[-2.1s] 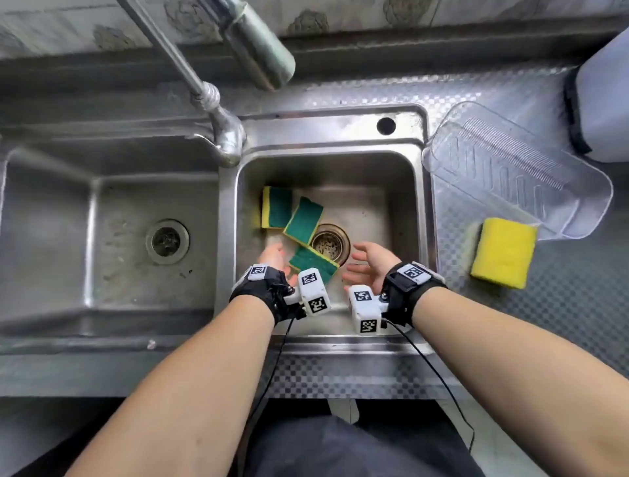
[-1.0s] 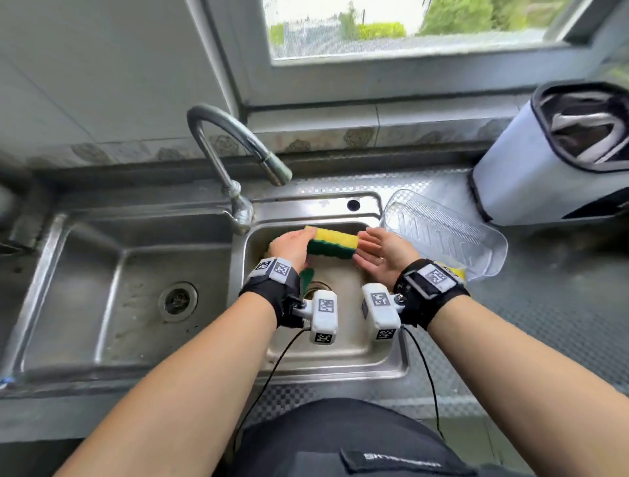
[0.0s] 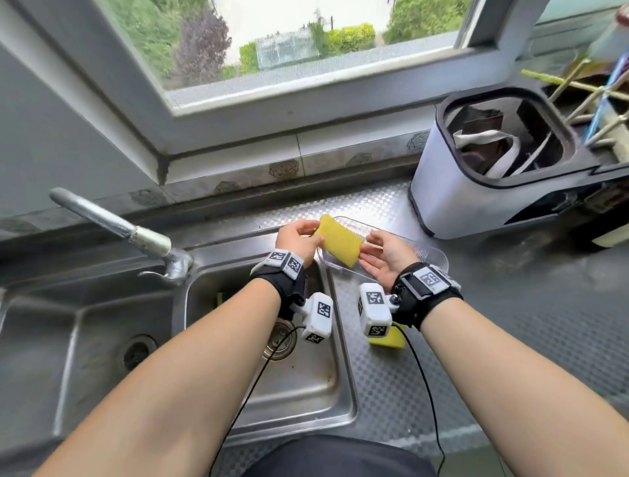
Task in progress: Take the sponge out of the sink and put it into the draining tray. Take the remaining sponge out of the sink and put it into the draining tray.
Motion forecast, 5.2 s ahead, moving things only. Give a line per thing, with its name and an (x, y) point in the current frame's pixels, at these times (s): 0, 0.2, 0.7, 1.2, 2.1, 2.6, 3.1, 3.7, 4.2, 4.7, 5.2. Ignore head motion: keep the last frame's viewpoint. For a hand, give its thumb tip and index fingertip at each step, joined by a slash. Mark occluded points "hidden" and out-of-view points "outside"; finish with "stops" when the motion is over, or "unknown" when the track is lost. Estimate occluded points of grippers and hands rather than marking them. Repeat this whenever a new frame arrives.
yellow and green sponge: (258, 317) (258, 317) (258, 317) (258, 317) (253, 317) (254, 306) (327, 253) (362, 252) (355, 250) stops
left hand: (323, 240)/(320, 227) (323, 241)/(319, 227) (254, 293)/(259, 293) (237, 331)/(240, 331) (229, 315)/(234, 320) (232, 306)/(229, 302) (302, 248)/(303, 236) (341, 254)/(344, 245) (315, 265)/(320, 268) (236, 327)/(236, 321) (236, 324)/(233, 331)
right hand: (367, 233)/(362, 238) (366, 233)/(361, 239) (326, 239)/(321, 245) (275, 295)/(271, 304) (259, 295)/(266, 296) (265, 306)/(268, 293) (343, 259)/(350, 251) (370, 256)/(370, 259) (375, 239)/(377, 244) (280, 290)/(282, 296) (278, 316)/(279, 321)

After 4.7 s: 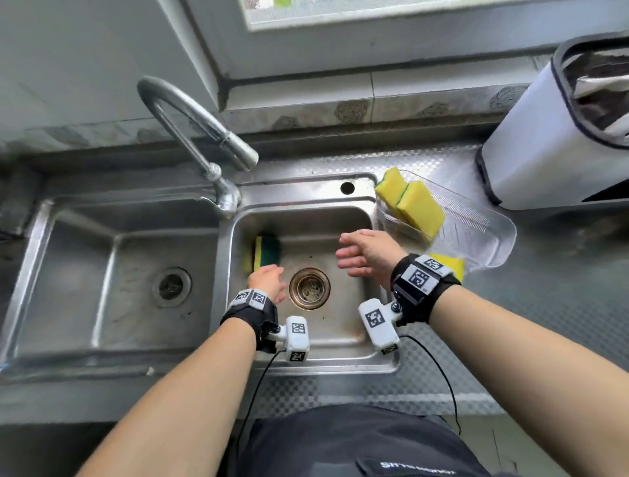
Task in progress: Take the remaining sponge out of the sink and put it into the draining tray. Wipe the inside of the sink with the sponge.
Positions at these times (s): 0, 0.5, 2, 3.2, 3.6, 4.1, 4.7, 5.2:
yellow and green sponge: (265, 252) (265, 252) (270, 265) (431, 195) (442, 219) (430, 156) stops
clear plastic draining tray: (447, 220) (447, 220) (447, 220) (447, 220) (447, 220) (447, 220) (434, 211) (417, 165)
left hand: (280, 270)/(280, 265) (274, 269)/(268, 277) (279, 274)/(281, 278) (426, 196)/(419, 184) (446, 207)/(442, 203) (423, 220)/(423, 229) (383, 213)/(368, 198) (378, 191)/(365, 177)
right hand: (339, 235)/(339, 242) (327, 264)/(327, 269) (358, 262)/(358, 267) (458, 203)/(458, 197) (472, 208)/(460, 222) (485, 215)/(489, 220) (503, 227)/(502, 231) (481, 188)/(482, 174)

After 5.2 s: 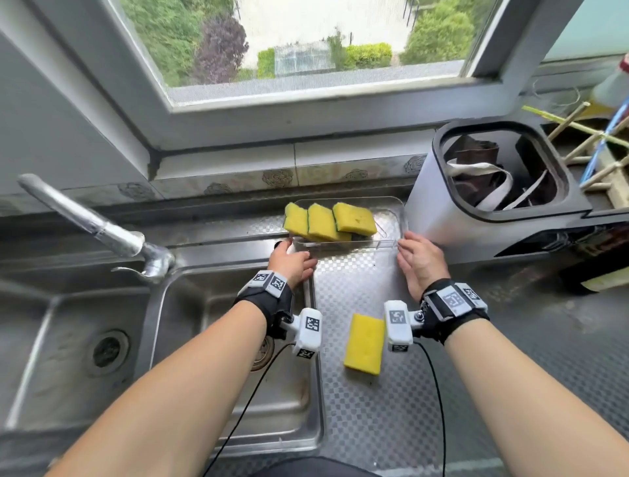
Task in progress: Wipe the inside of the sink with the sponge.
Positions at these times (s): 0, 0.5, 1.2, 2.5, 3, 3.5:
yellow and green sponge: (365, 343) (365, 343) (360, 323) (326, 332) (273, 422) (169, 424)
left hand: (302, 253)/(294, 237) (330, 302)/(332, 295) (347, 327)/(355, 321) (274, 349)/(277, 351) (200, 374)/(210, 371) (98, 391)/(104, 390)
right hand: (399, 248)/(400, 233) (402, 293)/(399, 296) (378, 321)/(368, 322) (322, 351)/(326, 335) (263, 433)/(279, 426) (150, 413)/(168, 417)

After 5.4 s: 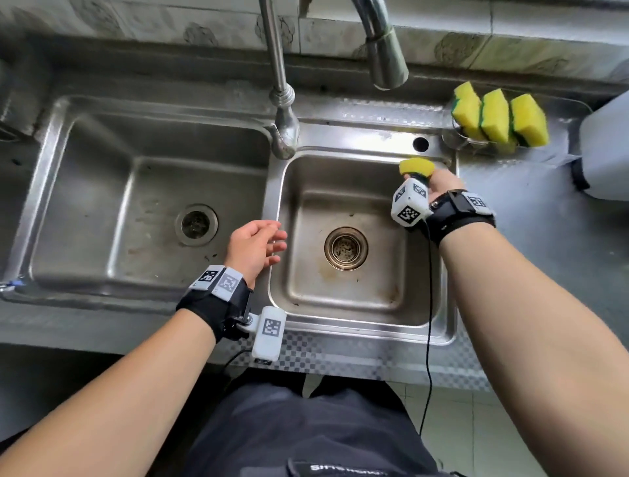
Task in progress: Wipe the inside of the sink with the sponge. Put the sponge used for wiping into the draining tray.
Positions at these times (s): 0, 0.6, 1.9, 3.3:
yellow and green sponge: (417, 168) (412, 284) (419, 250) (603, 113)
left hand: (275, 225)/(281, 225) (299, 237)/(304, 240) (432, 257)/(414, 240) (585, 142)/(584, 129)
right hand: (412, 180)/(415, 168) (417, 286)/(417, 280) (447, 221)/(425, 236) (579, 133)/(571, 135)

